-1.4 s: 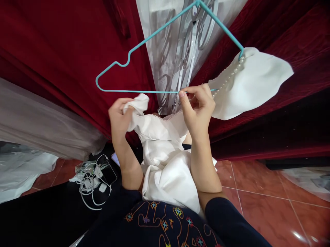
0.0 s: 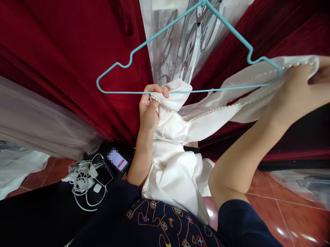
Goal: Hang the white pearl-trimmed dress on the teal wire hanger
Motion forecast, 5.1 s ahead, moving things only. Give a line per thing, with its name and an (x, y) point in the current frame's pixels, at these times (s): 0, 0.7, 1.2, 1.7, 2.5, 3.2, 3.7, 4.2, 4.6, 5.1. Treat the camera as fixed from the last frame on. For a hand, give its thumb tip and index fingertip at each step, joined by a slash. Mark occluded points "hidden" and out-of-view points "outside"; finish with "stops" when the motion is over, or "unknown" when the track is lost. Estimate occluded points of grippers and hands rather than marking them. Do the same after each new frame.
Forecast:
teal wire hanger: (187, 92) (188, 92) (184, 94) (182, 94) (186, 93) (184, 94) (179, 95) stops
white pearl-trimmed dress: (173, 144) (173, 147) (165, 148) (166, 146) (169, 147) (170, 143) (168, 144) (167, 146) (165, 147) (164, 148)
left hand: (159, 93)/(160, 94) (159, 97)/(157, 95) (95, 68)/(87, 68) (163, 84)/(163, 83) (153, 87)/(156, 97) (148, 87)/(153, 96) (155, 91)/(162, 96) (152, 82)/(147, 58) (104, 60)/(115, 53) (118, 97)/(120, 98)
right hand: (292, 73)/(288, 70) (195, 95)/(193, 95) (192, 98)/(192, 98) (191, 98)/(191, 99) (239, 97)/(255, 96) (261, 63)/(271, 58) (176, 101)/(175, 94) (184, 96)/(181, 96) stops

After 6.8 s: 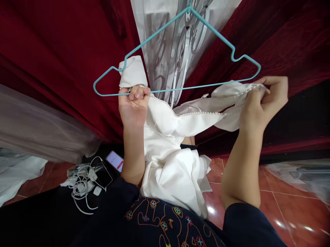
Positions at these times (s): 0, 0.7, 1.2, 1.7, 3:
teal wire hanger: (173, 90) (177, 92) (180, 92) (180, 93) (177, 93)
left hand: (126, 86)/(127, 99) (126, 97)/(129, 90) (83, 88)/(91, 76) (128, 43)/(131, 28) (133, 81)/(138, 78)
right hand: (253, 90)/(252, 87) (194, 89)/(190, 94) (193, 89)/(191, 94) (193, 90)/(190, 95) (190, 89)/(188, 95)

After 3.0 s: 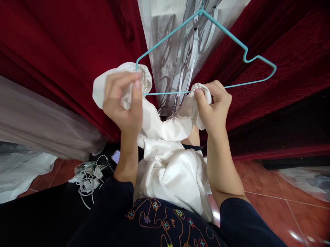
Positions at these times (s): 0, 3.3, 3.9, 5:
white pearl-trimmed dress: (165, 146) (173, 143) (167, 143) (171, 140)
left hand: (141, 81)/(146, 78) (162, 87)/(168, 91) (167, 104)/(176, 101) (180, 103)/(185, 99)

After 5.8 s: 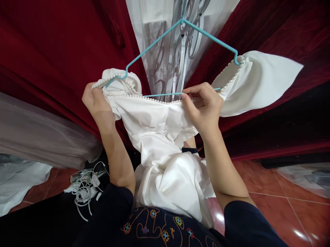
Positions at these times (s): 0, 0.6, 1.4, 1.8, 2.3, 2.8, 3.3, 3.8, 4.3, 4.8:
teal wire hanger: (176, 94) (170, 94) (170, 95) (169, 96) (172, 94) (174, 95) (174, 94) (175, 95) (176, 96) (181, 95)
white pearl-trimmed dress: (162, 145) (164, 146) (166, 147) (165, 148) (164, 151) (160, 151) (156, 149) (159, 149) (158, 148) (166, 149)
left hand: (99, 86)/(101, 90) (116, 111)/(114, 108) (139, 94)/(138, 97) (137, 94)/(134, 95) (139, 94)/(136, 96) (111, 112)/(108, 106) (90, 71)/(98, 62) (100, 57)/(109, 45) (98, 68)/(107, 69) (153, 86)/(162, 93)
right hand: (183, 96)/(183, 96) (179, 97)/(179, 96) (208, 78)/(222, 60) (250, 59)/(247, 54) (215, 98)/(213, 86) (190, 99)/(185, 96) (192, 101)/(186, 97) (192, 101)/(186, 98) (191, 99)/(186, 98) (234, 97)/(247, 86)

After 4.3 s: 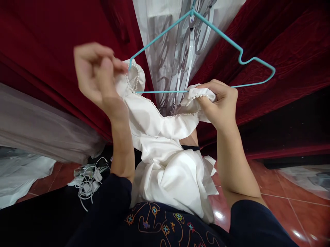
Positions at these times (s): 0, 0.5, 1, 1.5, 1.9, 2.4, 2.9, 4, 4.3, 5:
white pearl-trimmed dress: (162, 144) (169, 145) (171, 142) (171, 142) (165, 141) (163, 143) (161, 146) (167, 143) (168, 147) (168, 143)
left hand: (104, 60)/(113, 61) (158, 81)/(167, 88) (153, 78)/(158, 89) (156, 82)/(163, 88) (129, 88)/(139, 87) (123, 79)/(135, 69) (134, 102)/(130, 99) (128, 90)/(137, 92) (133, 90)/(141, 93) (131, 91)/(139, 94)
right hand: (196, 95)/(191, 93) (242, 93)/(257, 81) (291, 49)/(323, 48) (213, 77)/(210, 68) (191, 91)/(184, 92) (197, 92)/(194, 95) (193, 93)/(191, 96) (298, 43)/(294, 53) (326, 102)/outside (307, 70)/(311, 84)

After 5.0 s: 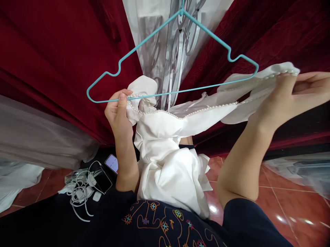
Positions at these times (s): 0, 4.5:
left hand: (123, 92)/(132, 95) (152, 88)/(151, 88)
right hand: (283, 72)/(286, 85) (148, 142)/(147, 137)

